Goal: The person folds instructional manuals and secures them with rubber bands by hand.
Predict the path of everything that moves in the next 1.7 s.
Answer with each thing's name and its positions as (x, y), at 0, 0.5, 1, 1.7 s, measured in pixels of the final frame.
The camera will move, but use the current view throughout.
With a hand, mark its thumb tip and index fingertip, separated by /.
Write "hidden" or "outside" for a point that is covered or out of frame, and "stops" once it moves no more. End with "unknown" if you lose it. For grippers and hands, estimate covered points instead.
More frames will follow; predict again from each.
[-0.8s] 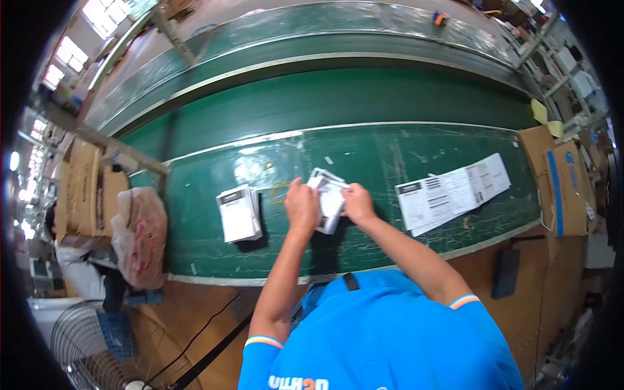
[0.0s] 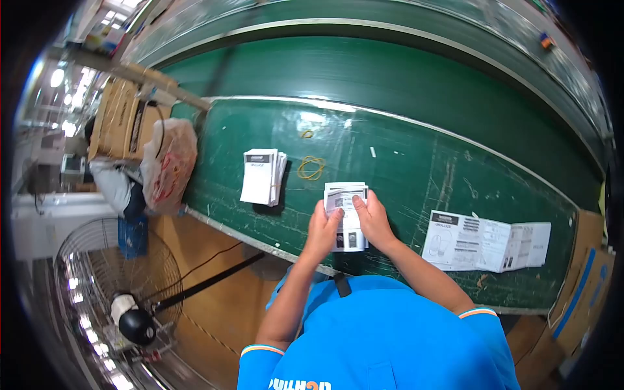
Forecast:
stack of folded white manuals: (346, 216) (234, 205) (262, 193) (262, 179)
left hand: (337, 209)/(336, 203) (217, 195)/(226, 194) (252, 179)/(255, 179) (248, 168)/(243, 172)
right hand: (354, 197)/(359, 195) (260, 181)/(264, 176) (260, 164)/(264, 166) (264, 183)/(269, 184)

